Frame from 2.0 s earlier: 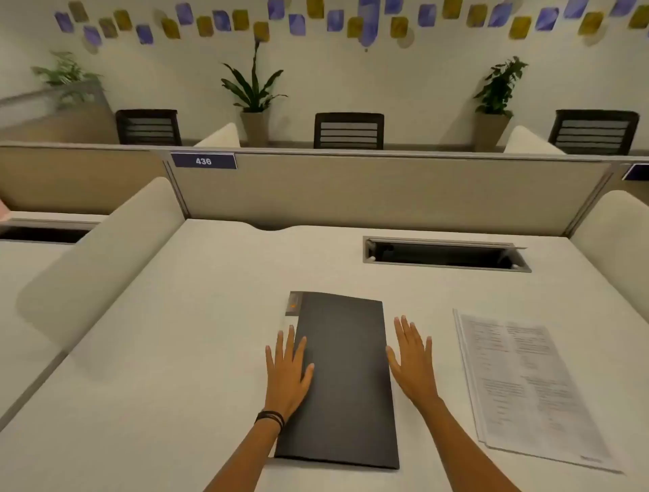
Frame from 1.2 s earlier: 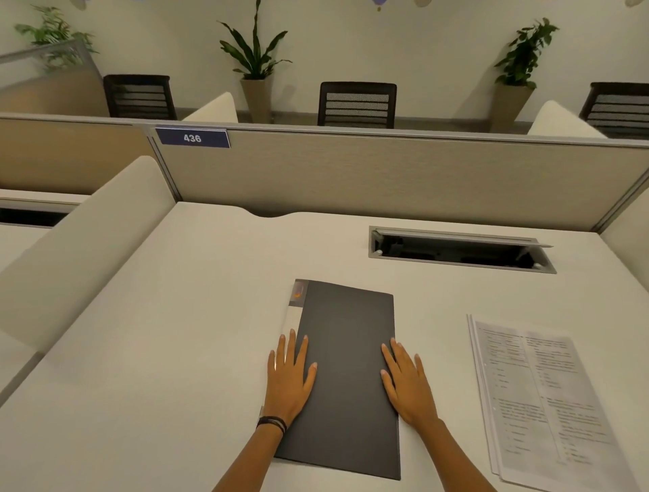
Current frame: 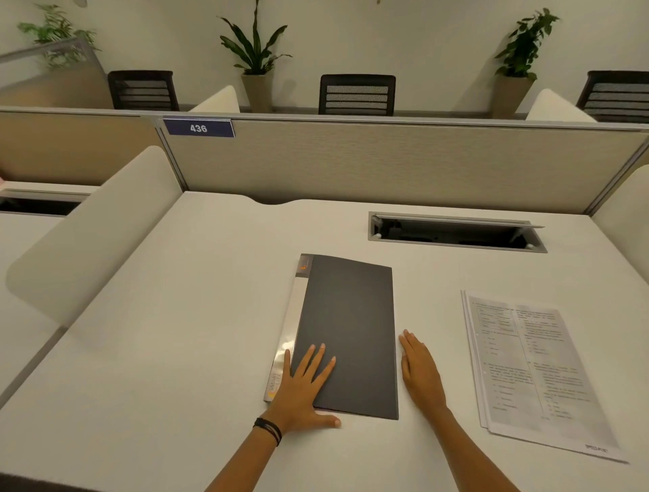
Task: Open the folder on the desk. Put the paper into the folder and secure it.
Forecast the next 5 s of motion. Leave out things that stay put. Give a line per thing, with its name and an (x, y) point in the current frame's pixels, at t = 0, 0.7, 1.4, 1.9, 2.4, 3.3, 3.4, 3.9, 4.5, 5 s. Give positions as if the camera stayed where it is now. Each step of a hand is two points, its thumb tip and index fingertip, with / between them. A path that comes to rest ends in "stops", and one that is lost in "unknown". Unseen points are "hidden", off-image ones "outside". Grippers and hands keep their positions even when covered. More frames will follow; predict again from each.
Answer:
dark gray clip folder: (338, 333) (337, 331) (338, 347) (289, 334) (288, 340) (299, 335) stops
left hand: (341, 418)/(325, 364) (325, 390)/(309, 346) (301, 300)/(308, 280) (206, 293)/(206, 273) (165, 331)/(163, 317) (250, 351)/(237, 338) (252, 352)/(238, 336) (298, 342)/(286, 319) (308, 346)/(294, 304) (308, 348)/(292, 297)
right hand: (402, 355)/(404, 334) (399, 314)/(389, 312) (315, 294)/(312, 276) (299, 356)/(290, 344) (354, 362)/(351, 338) (373, 359)/(385, 334) (373, 359)/(385, 334) (375, 358)/(388, 336) (387, 344)/(383, 344) (385, 329)/(386, 329)

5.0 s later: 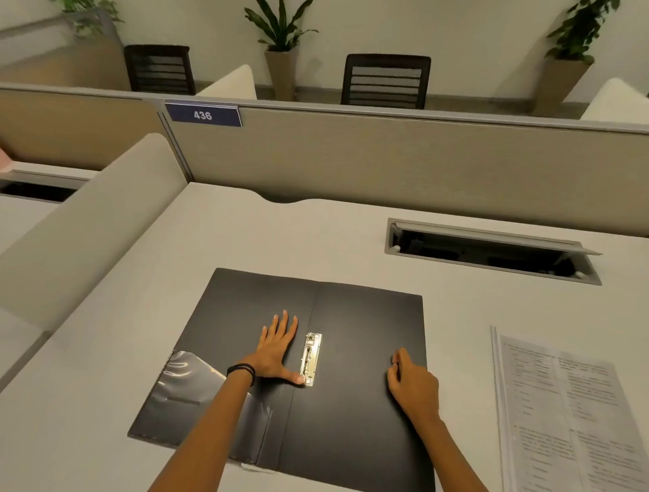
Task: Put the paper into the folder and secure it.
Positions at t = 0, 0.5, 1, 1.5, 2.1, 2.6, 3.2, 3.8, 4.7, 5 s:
stack of printed paper: (573, 418) (573, 418) (573, 418) (573, 418) (573, 418) (573, 418) (573, 418) (570, 438) (493, 409) (421, 391)
left hand: (306, 381)/(293, 317) (304, 350)/(296, 316) (296, 354)/(298, 314) (310, 333)/(299, 308) (334, 329)/(332, 310) (481, 420)/(480, 391) (518, 432)/(490, 400) (545, 463)/(521, 431) (457, 436)/(456, 391) (385, 415)/(382, 372)
right hand: (395, 367)/(397, 369) (394, 365)/(394, 365) (395, 365)/(396, 366) (395, 364)/(395, 366) (453, 379)/(448, 378) (581, 491)/(586, 466) outside/(574, 471) outside/(576, 469) (576, 473)/(572, 457) (485, 425)/(486, 409)

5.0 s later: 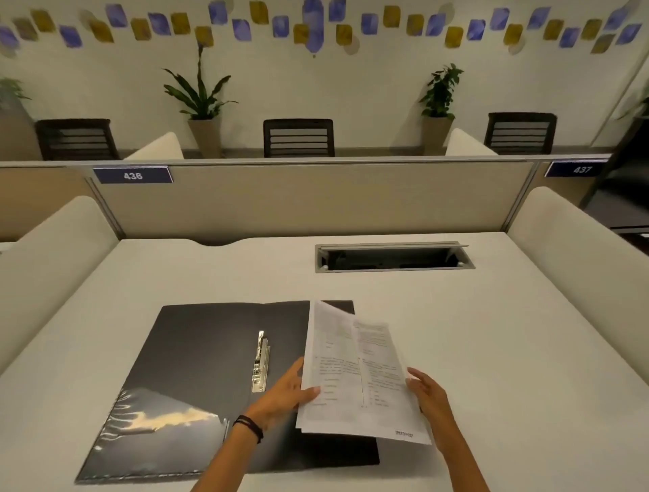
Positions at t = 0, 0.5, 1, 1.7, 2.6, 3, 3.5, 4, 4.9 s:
stack of printed paper: (359, 375) (323, 374) (312, 377) (313, 374) (312, 374) (309, 382) (306, 374) stops
left hand: (325, 390)/(319, 358) (269, 411)/(270, 402) (255, 416)/(256, 411) (262, 415)/(256, 393) (276, 407)/(276, 398) (260, 405)/(255, 407) (263, 402)/(258, 396) (265, 399)/(262, 386) (252, 345)/(246, 334)
right hand: (405, 381)/(406, 371) (366, 380)/(375, 364) (354, 385)/(361, 368) (354, 385)/(358, 371) (354, 394)/(357, 376) (354, 392)/(356, 374) (348, 380)/(352, 364) (348, 368)/(350, 357) (350, 333)/(349, 329)

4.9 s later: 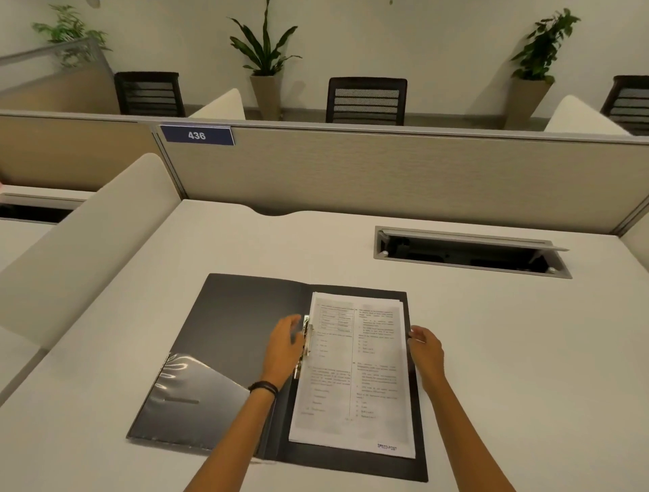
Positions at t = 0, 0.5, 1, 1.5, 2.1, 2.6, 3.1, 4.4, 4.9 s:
left hand: (303, 332)/(298, 320) (313, 307)/(313, 301) (319, 305)/(317, 290) (320, 300)/(319, 284) (291, 393)/(289, 375) (299, 404)/(301, 383) (318, 372)/(315, 351) (346, 290)/(343, 292) (375, 293)/(372, 293)
right hand: (410, 336)/(409, 331) (400, 318)/(400, 310) (390, 312)/(400, 294) (389, 316)/(398, 294) (409, 390)/(420, 369) (408, 404)/(414, 385) (415, 416)/(422, 394) (322, 439)/(311, 409) (369, 450)/(365, 424)

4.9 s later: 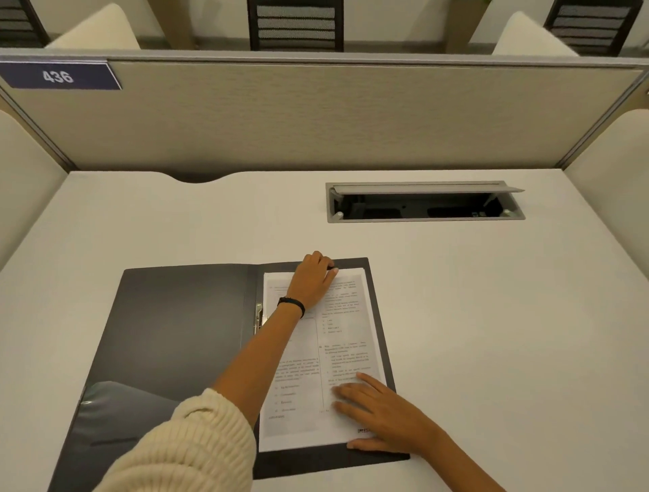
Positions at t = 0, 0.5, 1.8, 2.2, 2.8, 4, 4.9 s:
left hand: (334, 266)/(331, 265) (317, 258)/(314, 249) (268, 281)/(268, 281) (267, 277)/(274, 271) (251, 293)/(255, 281) (246, 336)/(257, 341) (255, 361)/(229, 324)
right hand: (347, 443)/(339, 411) (351, 370)/(348, 336) (360, 278)/(371, 264) (362, 276)/(372, 262) (317, 346)/(318, 323) (316, 367)/(314, 338) (316, 384)/(316, 354)

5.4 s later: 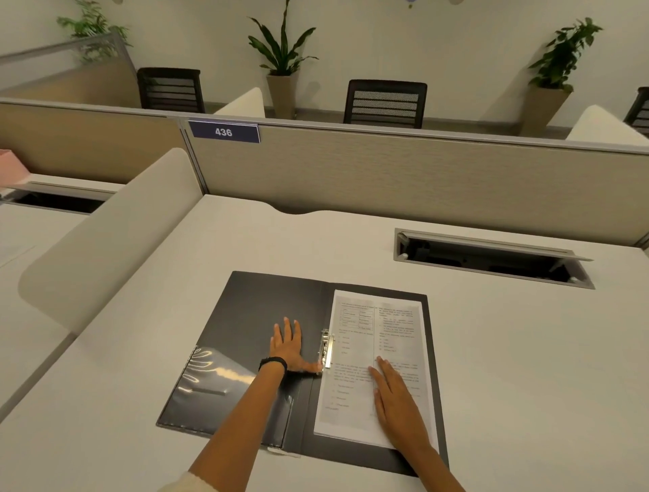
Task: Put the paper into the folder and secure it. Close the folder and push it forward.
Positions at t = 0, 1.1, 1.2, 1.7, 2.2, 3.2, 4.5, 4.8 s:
dark gray clip folder: (313, 365) (313, 365) (313, 365) (314, 364) (312, 366) (380, 371) (382, 371) (380, 349)
left hand: (321, 367)/(293, 321) (247, 347)/(239, 334) (226, 352)/(218, 343) (189, 347)/(185, 343) (218, 307)/(223, 290) (334, 357)/(339, 348) (325, 373)/(322, 360) (317, 359)/(317, 343)
right hand: (368, 391)/(371, 365) (372, 391)/(375, 366) (373, 392)/(375, 366) (378, 375)/(378, 361) (356, 360)/(349, 351) (451, 365)/(453, 345) (444, 402)/(445, 382) (437, 376)/(446, 365)

